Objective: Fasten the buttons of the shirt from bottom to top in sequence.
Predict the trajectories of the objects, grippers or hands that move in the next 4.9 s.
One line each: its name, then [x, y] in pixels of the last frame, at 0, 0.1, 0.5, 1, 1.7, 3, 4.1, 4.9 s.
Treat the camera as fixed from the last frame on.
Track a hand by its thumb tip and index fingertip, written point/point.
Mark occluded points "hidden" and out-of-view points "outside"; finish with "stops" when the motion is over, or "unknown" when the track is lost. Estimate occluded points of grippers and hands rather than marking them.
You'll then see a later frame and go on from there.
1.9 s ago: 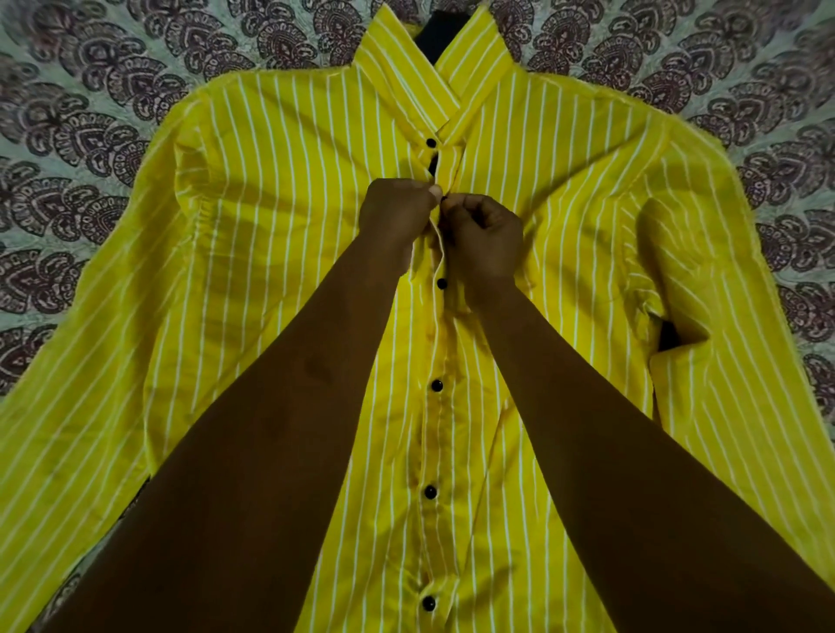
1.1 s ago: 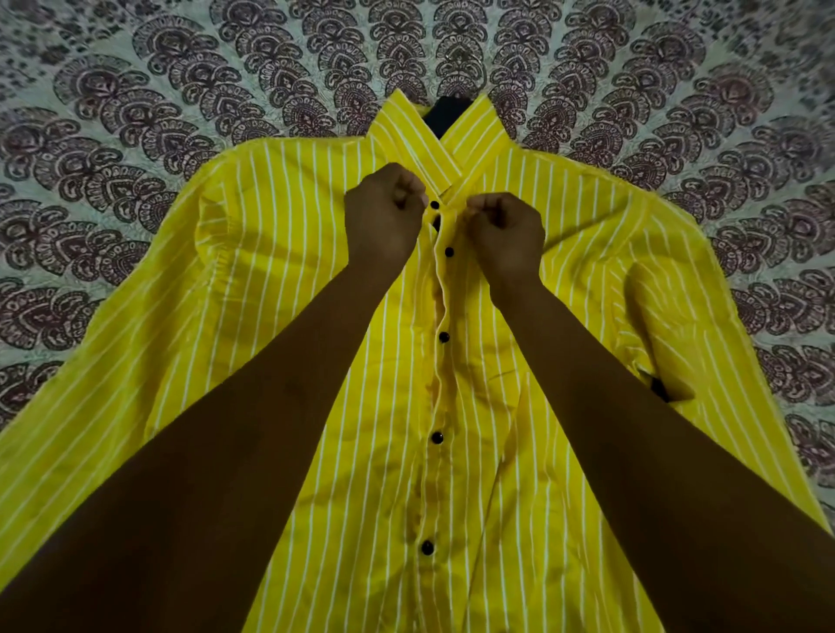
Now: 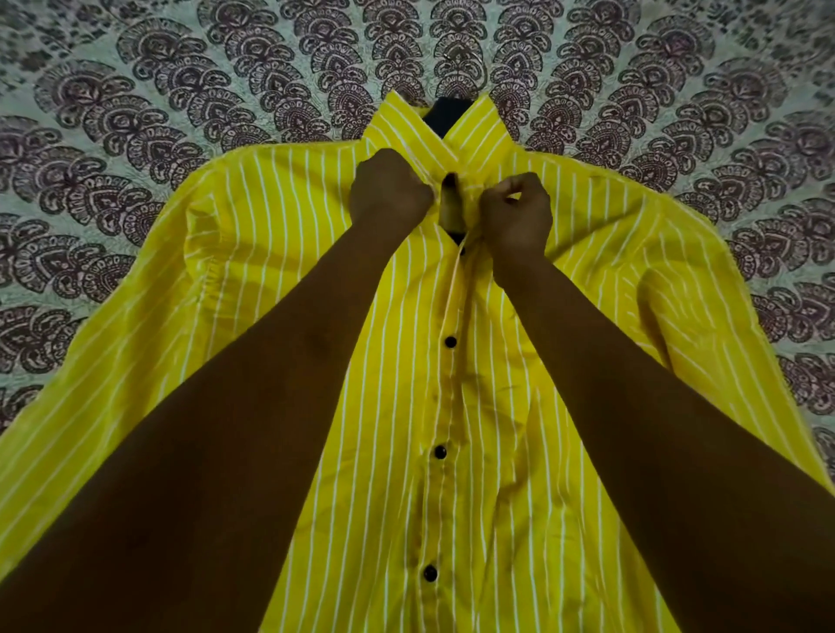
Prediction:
yellow striped shirt: [440, 452] [441, 453] [440, 455] [440, 455] [441, 454] [439, 457] [440, 456] [445, 480]
left hand: [428, 184]/[409, 182] [432, 179]/[422, 186] [465, 200]/[459, 212] [450, 192]/[454, 205] [449, 212]/[454, 209] [447, 196]/[446, 200] [435, 186]/[440, 187] [446, 525]/[441, 469]
right hand: [488, 193]/[492, 195] [483, 194]/[487, 186] [458, 185]/[457, 193] [467, 227]/[476, 218] [466, 212]/[470, 214] [453, 211]/[452, 212] [455, 210]/[453, 210] [560, 595]/[564, 520]

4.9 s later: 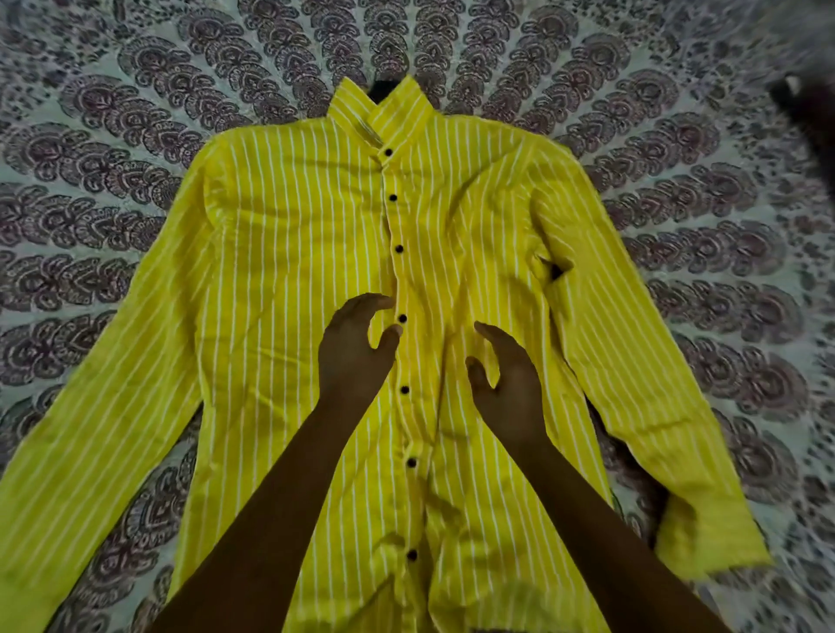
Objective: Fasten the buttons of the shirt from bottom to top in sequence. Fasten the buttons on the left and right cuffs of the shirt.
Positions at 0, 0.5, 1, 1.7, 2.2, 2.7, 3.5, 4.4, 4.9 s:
yellow striped shirt: [402, 326] [402, 326] [415, 328] [421, 329] [427, 333] [422, 331] [412, 327] [402, 321] [397, 319]
left hand: [400, 326]/[396, 303] [571, 438]/[550, 410] [638, 528]/[634, 508] [692, 538]/[660, 502] [731, 530]/[719, 505] [722, 510]/[727, 505] [722, 522]/[717, 521] [717, 533]/[713, 528] [711, 533]/[704, 527]
right hand: [470, 357]/[474, 328] [638, 470]/[636, 435] [685, 533]/[690, 519] [743, 532]/[758, 536] [739, 535]/[739, 521] [735, 540]/[761, 530] [733, 530]/[753, 535] [720, 536]/[733, 527] [716, 525]/[735, 527]

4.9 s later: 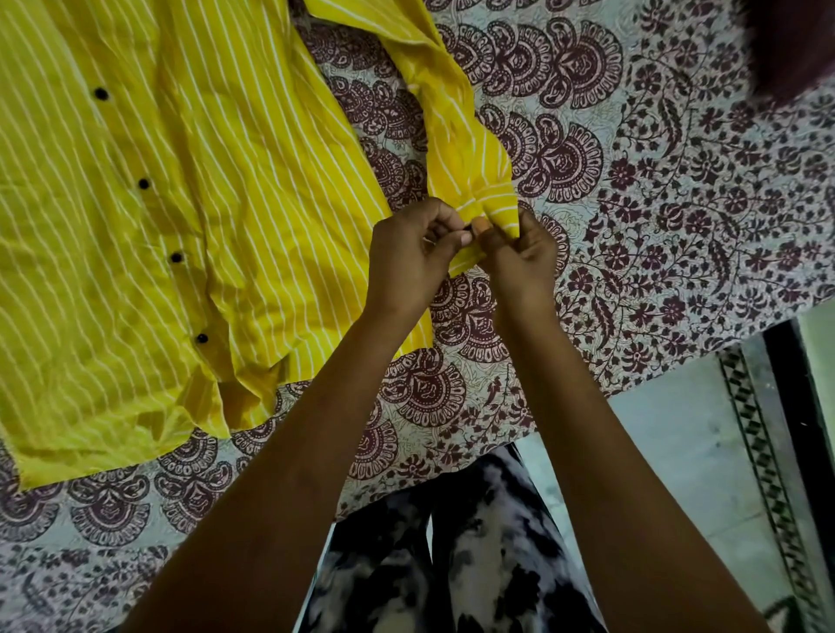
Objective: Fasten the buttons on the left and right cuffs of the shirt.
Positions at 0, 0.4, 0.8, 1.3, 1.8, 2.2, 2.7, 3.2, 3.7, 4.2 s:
yellow striped shirt: [102, 98] [102, 97] [101, 95] [100, 95] [101, 118] [101, 118] [101, 118] [173, 72] [108, 94] [158, 75]
left hand: [466, 233]/[460, 229] [464, 245]/[461, 248] [456, 188]/[469, 202] [481, 277]/[446, 260] [399, 402]/[365, 344] outside outside outside outside outside
right hand: [473, 224]/[480, 216] [474, 241]/[477, 219] [497, 269]/[483, 250] [519, 322]/[510, 297] [524, 439]/[533, 349] outside/[168, 523] outside outside outside outside

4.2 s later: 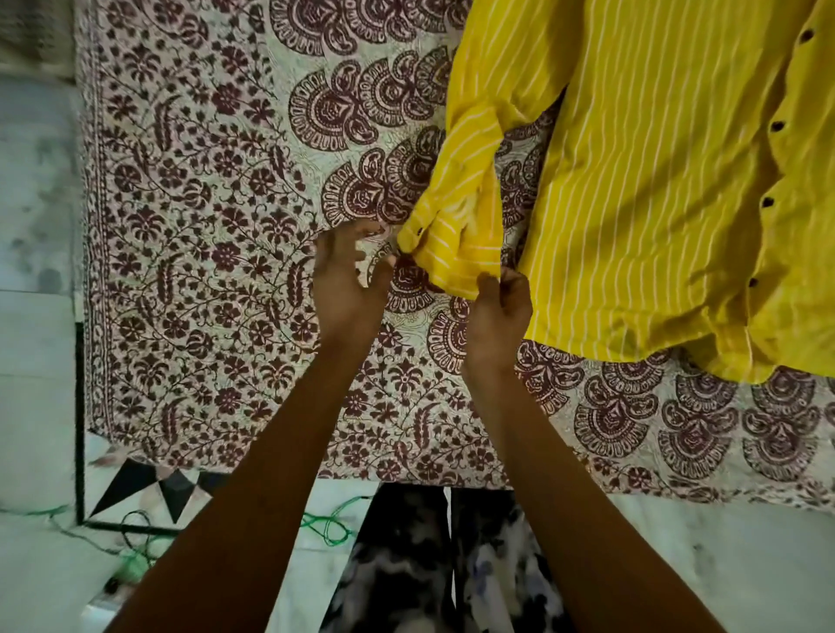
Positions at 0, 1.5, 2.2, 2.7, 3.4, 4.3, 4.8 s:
yellow striped shirt: [799, 42] [767, 92] [768, 105] [768, 115] [771, 109] [800, 36] [806, 37]
left hand: [390, 254]/[371, 224] [478, 243]/[478, 236] [490, 247]/[493, 241] [497, 253]/[498, 244] [475, 229]/[474, 220] [403, 250]/[387, 244] [365, 260]/[355, 234]
right hand: [484, 274]/[486, 276] [494, 258]/[488, 252] [511, 268]/[492, 256] [494, 258]/[495, 256] [478, 250]/[479, 248] [437, 287]/[435, 274] [464, 274]/[463, 260]

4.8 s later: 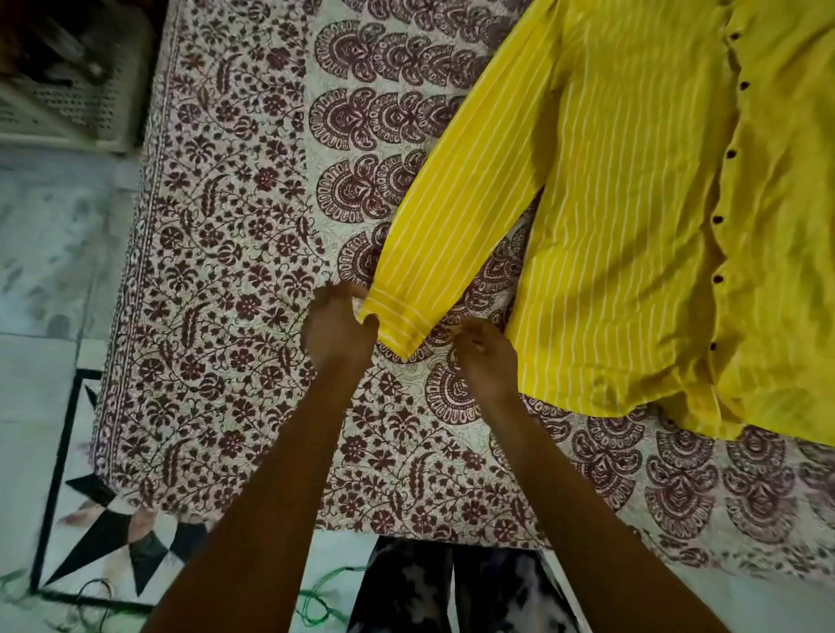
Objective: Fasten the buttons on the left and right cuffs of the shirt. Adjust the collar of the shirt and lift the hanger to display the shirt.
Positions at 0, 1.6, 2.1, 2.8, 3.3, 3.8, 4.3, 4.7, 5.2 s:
yellow striped shirt: [728, 157] [686, 181] [703, 169] [742, 146] [738, 146] [746, 141] [736, 148] [732, 151] [739, 147]
left hand: [372, 316]/[365, 294] outside outside outside outside outside outside [714, 6]/outside outside
right hand: [458, 331]/[457, 319] outside outside outside outside outside outside outside outside

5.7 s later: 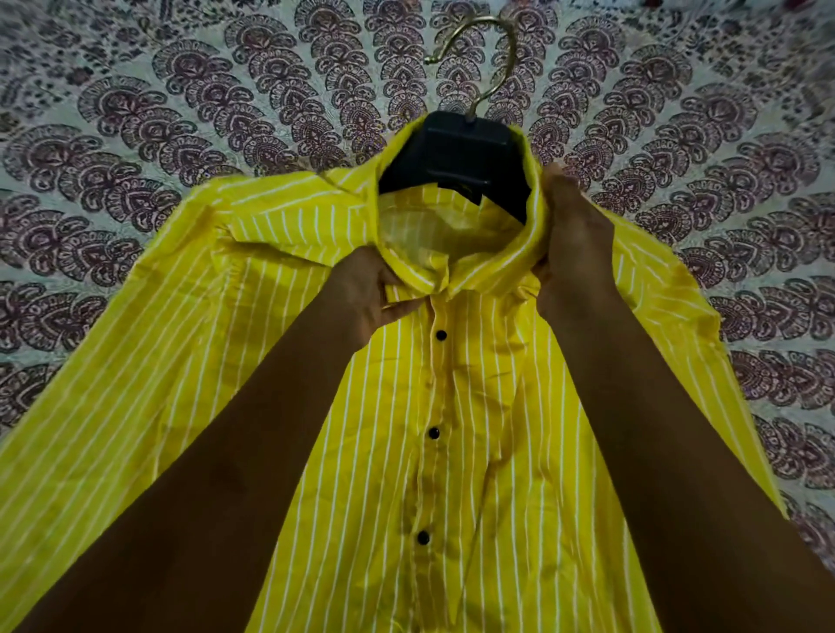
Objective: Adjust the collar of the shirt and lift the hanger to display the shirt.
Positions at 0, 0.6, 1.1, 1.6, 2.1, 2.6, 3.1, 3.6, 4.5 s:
yellow striped shirt: [433, 432] [435, 432] [434, 433] [433, 433] outside hidden hidden hidden hidden
black hanger with metal hook: [459, 153] [458, 163] [458, 165] [460, 147] [497, 19] hidden hidden hidden hidden
left hand: [394, 279]/[413, 252] [388, 111]/[388, 139] [405, 138]/[397, 150] [388, 194]/[384, 162] [344, 141]/[318, 103] unknown
right hand: [544, 171]/[538, 192] [529, 140]/[537, 185] [511, 151]/[522, 163] [513, 211]/[530, 211] [646, 139]/[647, 137] unknown

